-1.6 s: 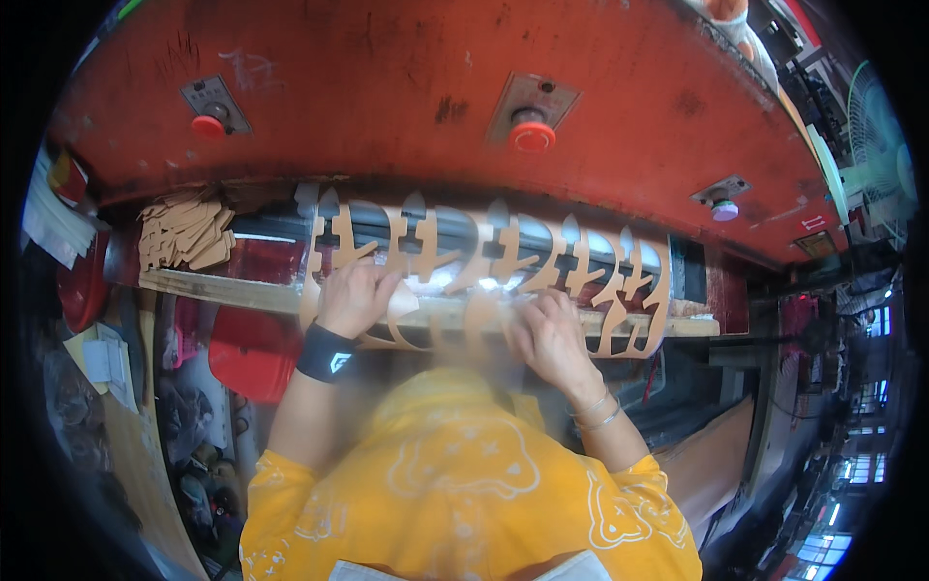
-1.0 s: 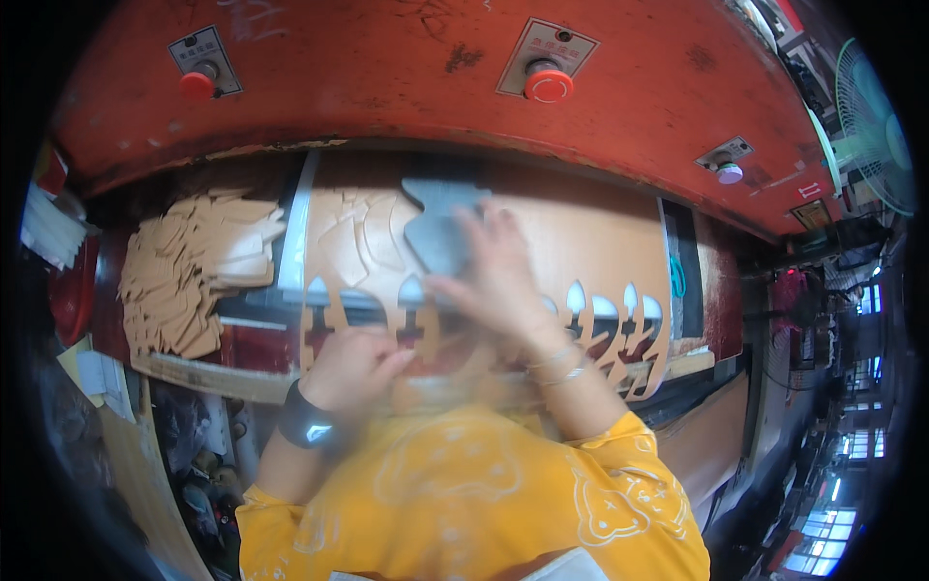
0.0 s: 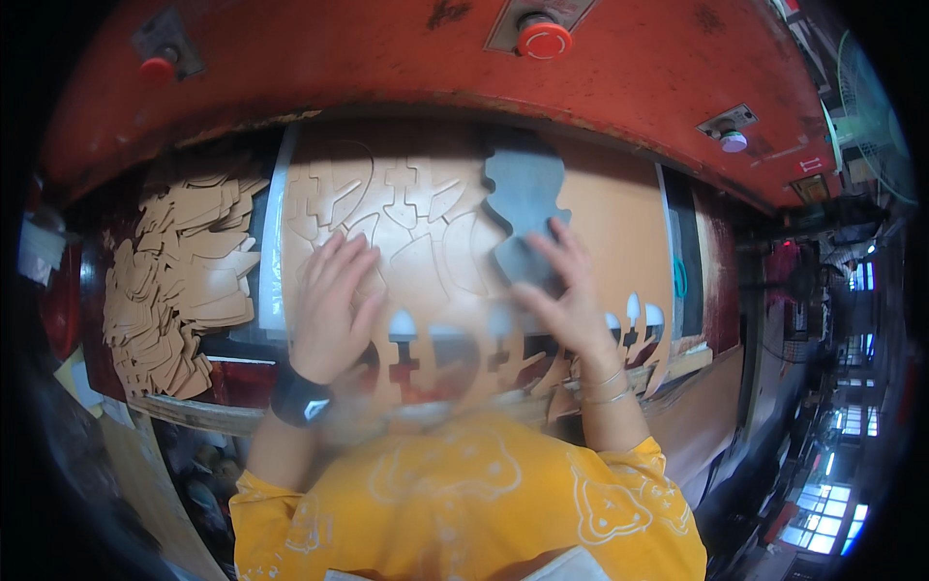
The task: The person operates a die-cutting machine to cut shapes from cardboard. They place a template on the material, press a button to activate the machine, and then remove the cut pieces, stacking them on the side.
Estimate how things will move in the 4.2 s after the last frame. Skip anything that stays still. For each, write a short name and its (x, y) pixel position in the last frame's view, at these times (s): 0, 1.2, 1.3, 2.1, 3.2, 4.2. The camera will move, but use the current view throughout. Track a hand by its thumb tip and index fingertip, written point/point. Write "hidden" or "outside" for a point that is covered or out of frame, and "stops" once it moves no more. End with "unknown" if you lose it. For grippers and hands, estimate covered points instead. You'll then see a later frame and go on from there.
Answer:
grey metal cutting die: (524, 206) hidden hidden (519, 176) (587, 199) hidden
large tan cardboard sheet: (472, 254) (493, 331) (493, 332) (484, 221) (496, 232) (506, 306)
dark red sliding table with wooden edge: (428, 424) (463, 410) (463, 410) (458, 391) (462, 389) (493, 380)
left hand: (375, 295)/(371, 260) (409, 368)/(390, 372) (408, 369)/(390, 373) (448, 267)/(446, 221) (433, 292)/(431, 275) (430, 352)/(412, 355)
right hand: (527, 281)/(540, 232) (542, 392)/(556, 354) (542, 392)/(557, 355) (499, 254)/(523, 196) (613, 238)/(629, 208) (561, 364)/(563, 351)

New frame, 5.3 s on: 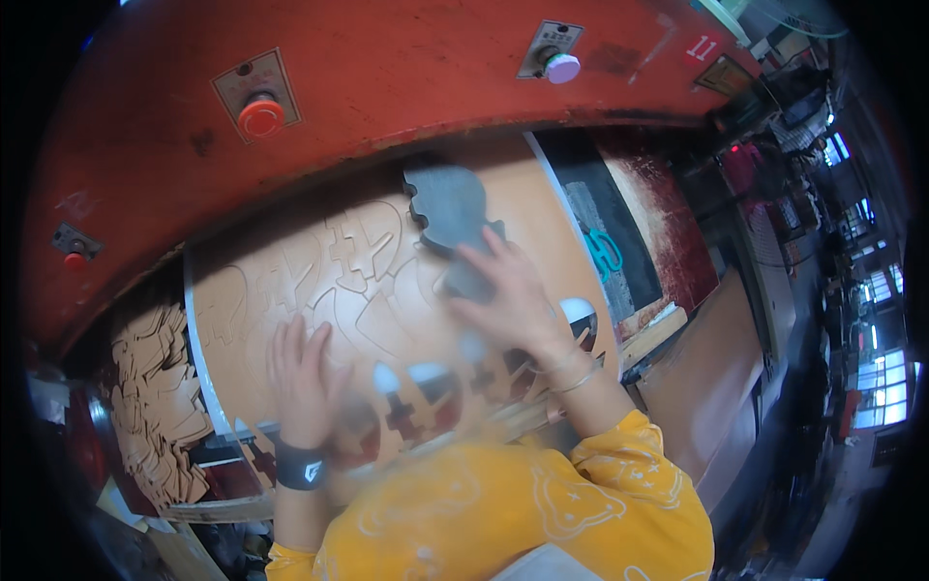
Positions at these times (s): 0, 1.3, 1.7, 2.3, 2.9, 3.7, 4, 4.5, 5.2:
grey metal cutting die: (453, 222) hidden hidden hidden (569, 327) (665, 349) stops
large tan cardboard sheet: (392, 290) (415, 345) (430, 359) (426, 357) (455, 417) (462, 427) (480, 445) (504, 451) (488, 447)
dark red sliding table with wooden edge: (428, 450) (440, 424) (438, 399) (424, 392) (475, 505) stops
left hand: (343, 372)/(326, 332) (356, 429)/(350, 429) (348, 414)/(338, 420) (348, 414)/(337, 428) (317, 523)/(318, 515) (271, 508)/(264, 494) (292, 576)/(274, 563) (592, 460)/(618, 427) (532, 364)/(542, 335)
right hand: (466, 304)/(469, 249) (618, 146)/(681, 129) (535, 373)/(541, 356) (532, 384)/(544, 365) (569, 390)/(587, 344) (624, 411)/(624, 411) (642, 461)/(637, 466) (624, 430)/(599, 425) (587, 389)/(602, 369)

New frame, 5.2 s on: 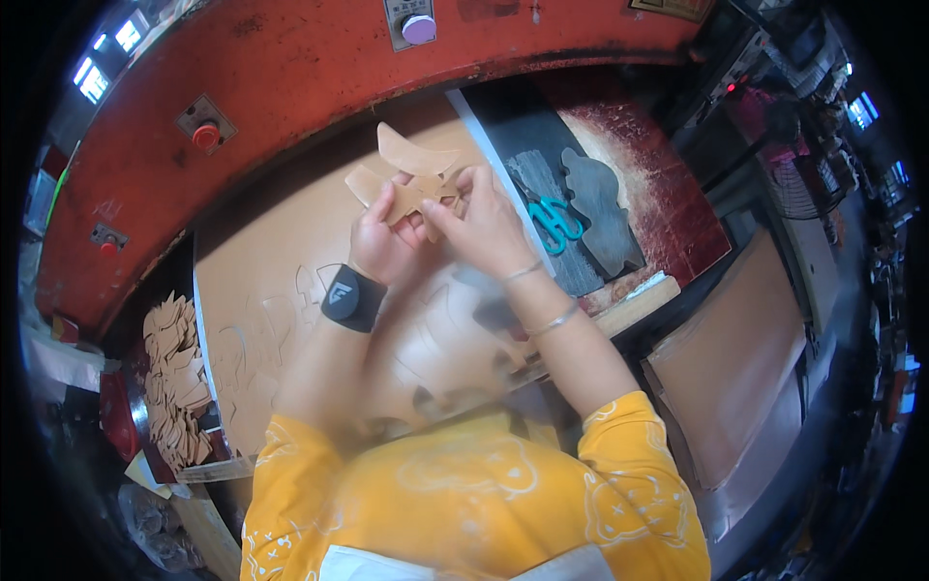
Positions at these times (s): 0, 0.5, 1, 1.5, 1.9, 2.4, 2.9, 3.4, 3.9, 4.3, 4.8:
large tan cardboard sheet: (363, 283) (379, 293) (364, 295) (366, 305) (342, 301) (353, 309) (323, 309) (340, 300) (305, 317) (294, 319) (285, 319)
bunch of tan cut pieces: (411, 180) (279, 111) (396, 278) (382, 251) (345, 205) (245, 165) (316, 313) (245, 212) (224, 220) (264, 331) (264, 331)
left hand: (387, 184)/(413, 172) (250, 118)/(272, 99) (417, 371)/(432, 326) (352, 253)/(378, 248) (289, 212)/(317, 193) (194, 171)/(223, 147) (358, 404)/(364, 360) (200, 220)/(219, 202) (168, 231)/(191, 213) (298, 423)/(294, 396) (267, 377)/(273, 354)
right hand: (443, 204)/(466, 189) (514, 264)/(521, 252) (465, 335)/(454, 346) (473, 324)/(485, 333) (392, 269)/(418, 249) (438, 327)/(444, 322) (390, 380)/(368, 360) (402, 381)/(414, 367) (344, 408)/(361, 391) (328, 402)/(317, 395) (332, 418)/(338, 408)

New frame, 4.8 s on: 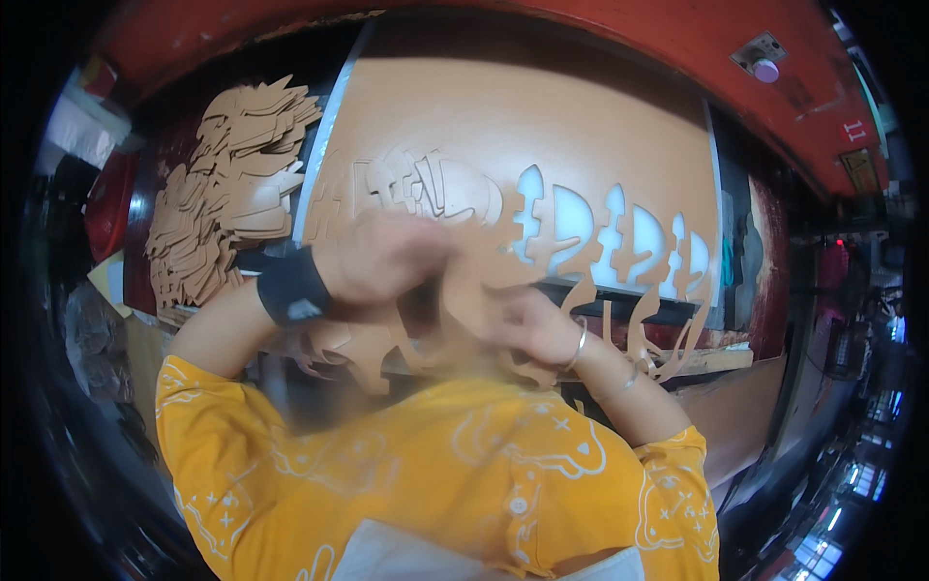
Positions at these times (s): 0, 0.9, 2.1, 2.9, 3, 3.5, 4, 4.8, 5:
large tan cardboard sheet: (515, 203) (513, 208) (462, 204) (483, 195) stops
bunch of tan cut pieces: (436, 189) (410, 54) (297, 202) (275, 28) (315, 58) (353, 105) (358, 123) (138, 138) (171, 195)
left hand: (430, 255)/(452, 230) (379, 2)/(405, 10) (320, 266)/(339, 246) outside (252, 5)/(291, 22) (331, 85)/(359, 107) (353, 136)/(371, 122) (132, 167)/(133, 148) (195, 224)/(173, 189)
right hand: (484, 338)/(477, 324) (437, 158)/(448, 148) (391, 319)/(371, 299) (436, 203)/(445, 126) (410, 133)/(442, 51) (414, 116)/(444, 59) (350, 110)/(401, 55) (569, 135)/(566, 119) (620, 212)/(618, 197)

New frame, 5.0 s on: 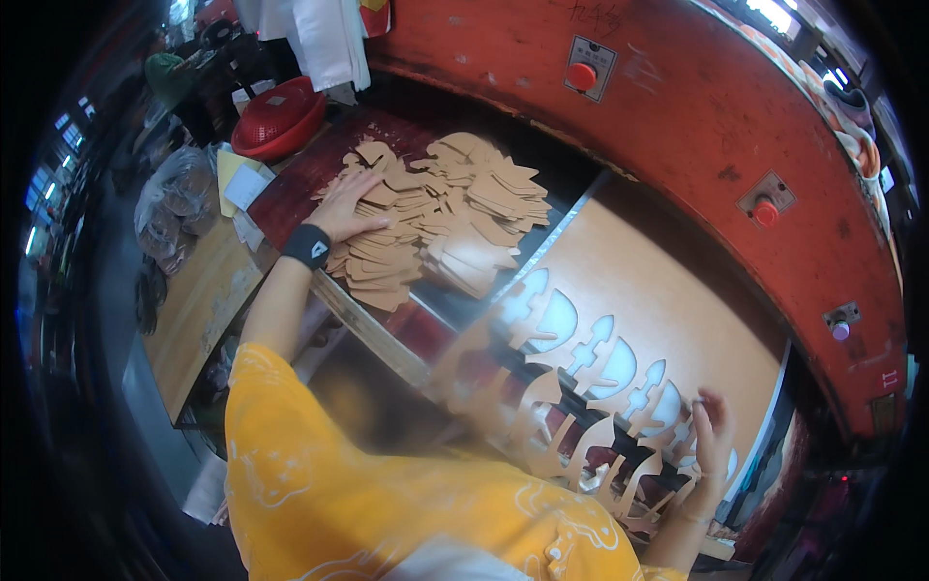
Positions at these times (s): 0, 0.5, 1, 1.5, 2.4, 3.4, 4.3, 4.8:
grey metal cutting die: (768, 472) (768, 472) (768, 472) (762, 470) (683, 344) (581, 225) (554, 204) (607, 239)
large tan cardboard sheet: (631, 337) (630, 368) (634, 378) (615, 345) (630, 370) (671, 350) (642, 324) (655, 338)
left hand: (381, 220)/(379, 175) (482, 302)/(482, 282) (486, 274)/(489, 259) (467, 249)/(469, 244) (523, 310)/(526, 305) (504, 255)/(506, 243) (500, 245)/(502, 237) (550, 265)/(551, 261)
right hand: (701, 409)/(705, 398) (711, 512)/(701, 518) (720, 497)/(724, 488) (720, 495)/(757, 472) (672, 405)/(695, 353) (592, 297)/(625, 272) (646, 446)/(659, 428) (614, 270)/(635, 236)

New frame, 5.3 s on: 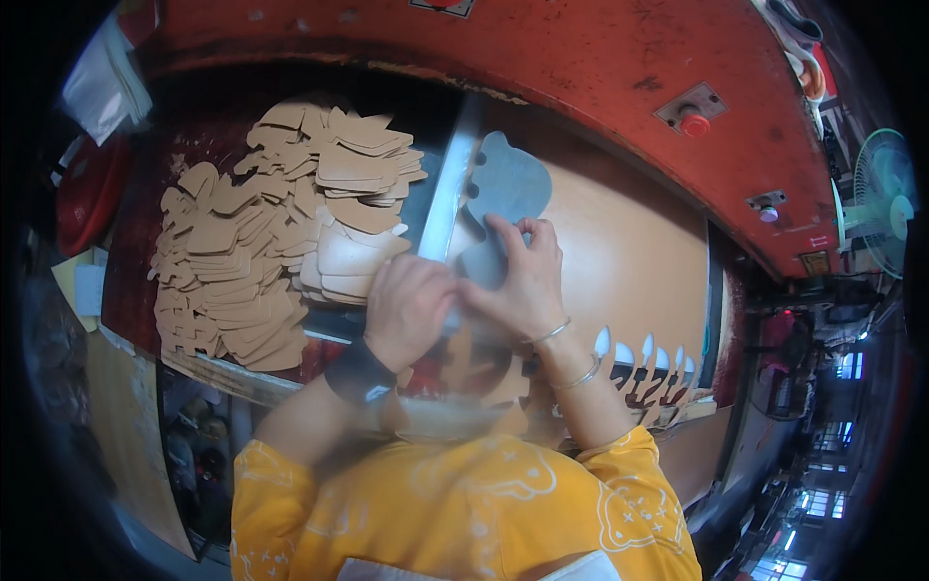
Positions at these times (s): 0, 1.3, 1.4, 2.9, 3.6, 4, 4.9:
grey metal cutting die: (504, 203) hidden hidden (548, 232) (557, 280) (557, 280) hidden
large tan cardboard sheet: (573, 283) (556, 358) (557, 360) (577, 301) (577, 329) (576, 357) (568, 379)
dark red sliding table with wooden edge: (457, 421) (502, 406) (503, 408) (508, 436) (518, 436) (527, 437) (532, 435)
left hand: (449, 297)/(452, 287) (460, 358)/(448, 353) (462, 360)/(450, 354) (488, 322)/(455, 252) (477, 351)/(476, 324) (489, 396)/(480, 394) (487, 383)/(469, 384)
right hand: (467, 285)/(496, 220) (698, 349)/(709, 333) (664, 366)/(674, 349) (564, 313)/(571, 268) (643, 297)/(671, 270) (783, 291)/(799, 306) (577, 436)/(588, 414)

